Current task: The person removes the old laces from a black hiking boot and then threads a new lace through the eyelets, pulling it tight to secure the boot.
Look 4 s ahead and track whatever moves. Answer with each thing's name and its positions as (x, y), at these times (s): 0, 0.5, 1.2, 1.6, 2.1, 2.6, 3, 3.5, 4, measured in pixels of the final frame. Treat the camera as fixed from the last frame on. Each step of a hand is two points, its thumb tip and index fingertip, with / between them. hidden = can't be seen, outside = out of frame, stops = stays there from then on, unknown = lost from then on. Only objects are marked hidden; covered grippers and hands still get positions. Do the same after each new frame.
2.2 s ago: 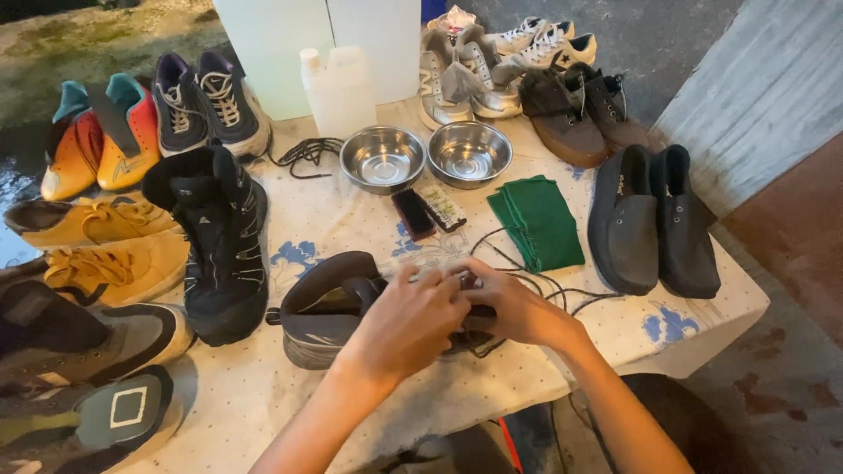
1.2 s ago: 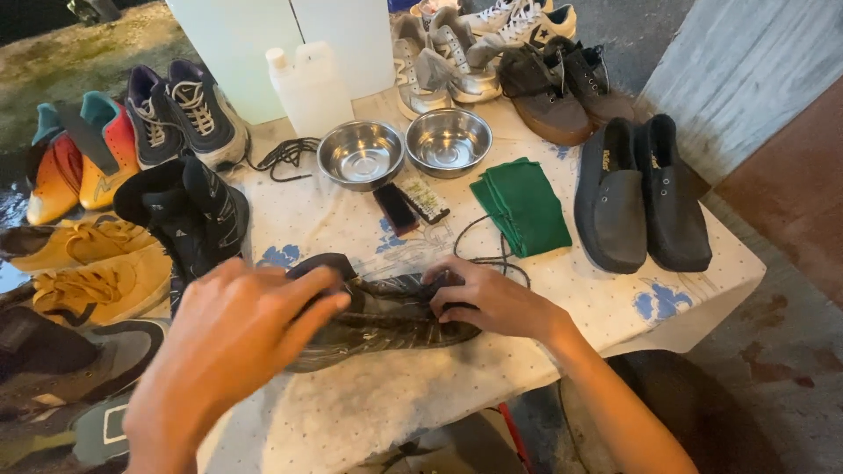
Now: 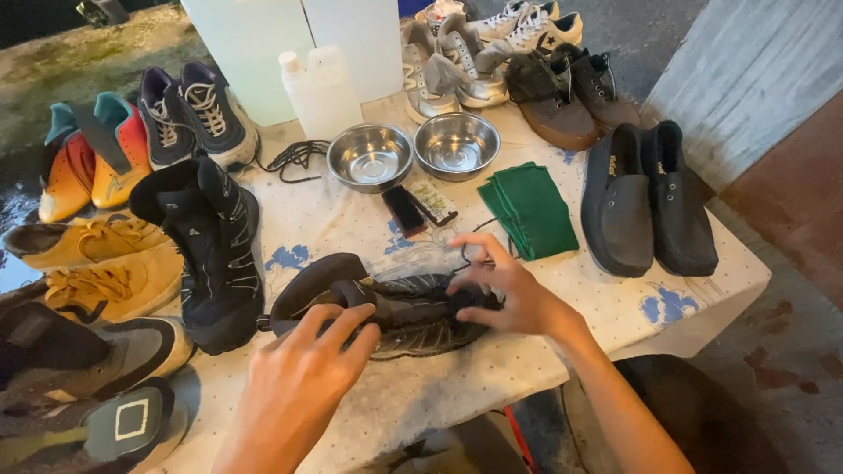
black shoelace: (474, 250) (481, 266) (478, 273) (481, 270) (489, 272) (470, 283) (472, 275) (452, 269) (455, 273)
left hand: (329, 352)/(361, 337) (337, 341)/(362, 323) (409, 353)/(394, 346) (427, 355)/(409, 370) (429, 356)/(416, 368) (427, 358)/(417, 371) (440, 361)/(422, 365) (427, 363)/(419, 361) (394, 374)/(390, 384)
right hand: (455, 313)/(448, 293) (493, 282)/(493, 286) (483, 301)/(487, 299) (478, 318)/(468, 289) (496, 269)/(500, 260) (458, 309)/(462, 301) (488, 284)/(488, 282) (452, 321)/(452, 316) (463, 315)/(458, 304)

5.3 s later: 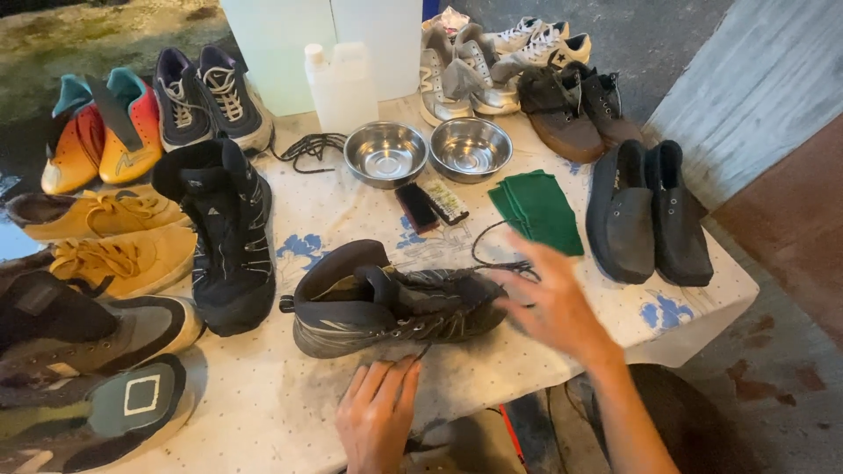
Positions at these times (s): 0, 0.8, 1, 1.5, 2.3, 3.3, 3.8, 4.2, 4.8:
black shoelace: (501, 266) (521, 274) (524, 276) (525, 275) (561, 283) (469, 234) (406, 249) (416, 259) (577, 284)
left hand: (416, 363)/(413, 362) (410, 368)/(406, 373) (406, 368)/(402, 373) (403, 369)/(400, 372) (447, 260)/(455, 260) (377, 133)/(370, 87) (248, 110)/(242, 52) (245, 138)/(243, 125) (368, 230)/(359, 234)
right hand: (496, 299)/(485, 273) (545, 283)/(547, 277) (566, 272)/(568, 265) (581, 269)/(587, 263) (486, 284)/(476, 273) (480, 297)/(501, 299) (481, 300)/(486, 287) (500, 280)/(499, 276) (667, 257)/(663, 261)

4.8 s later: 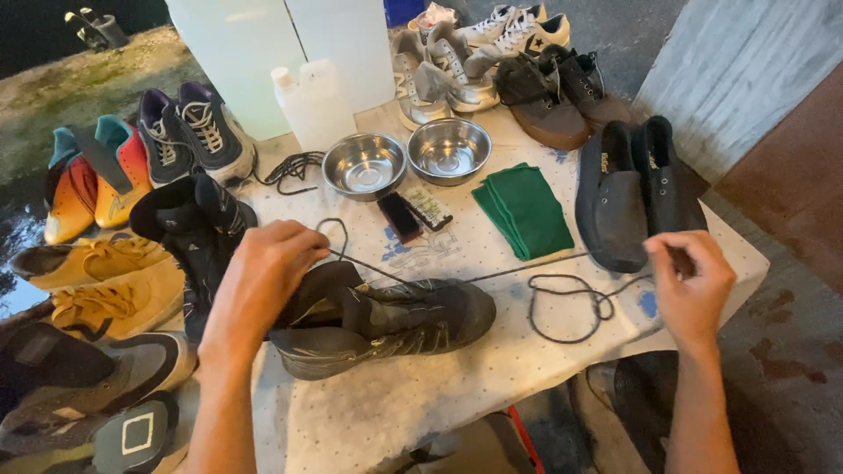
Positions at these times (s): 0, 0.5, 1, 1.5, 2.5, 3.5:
black shoelace: (553, 279) (572, 283) (568, 282) (574, 283) (528, 277) (585, 286)
left hand: (331, 248)/(324, 253) (355, 253)/(350, 253) (424, 242)/(403, 247) (409, 258)/(394, 253) (402, 271)/(395, 269) (409, 259)/(393, 260)
right hand: (653, 240)/(649, 245) (720, 255)/(717, 266) (661, 262)/(665, 261) (446, 286)/(442, 278) (530, 241)/(535, 235) (647, 198)/(638, 204)

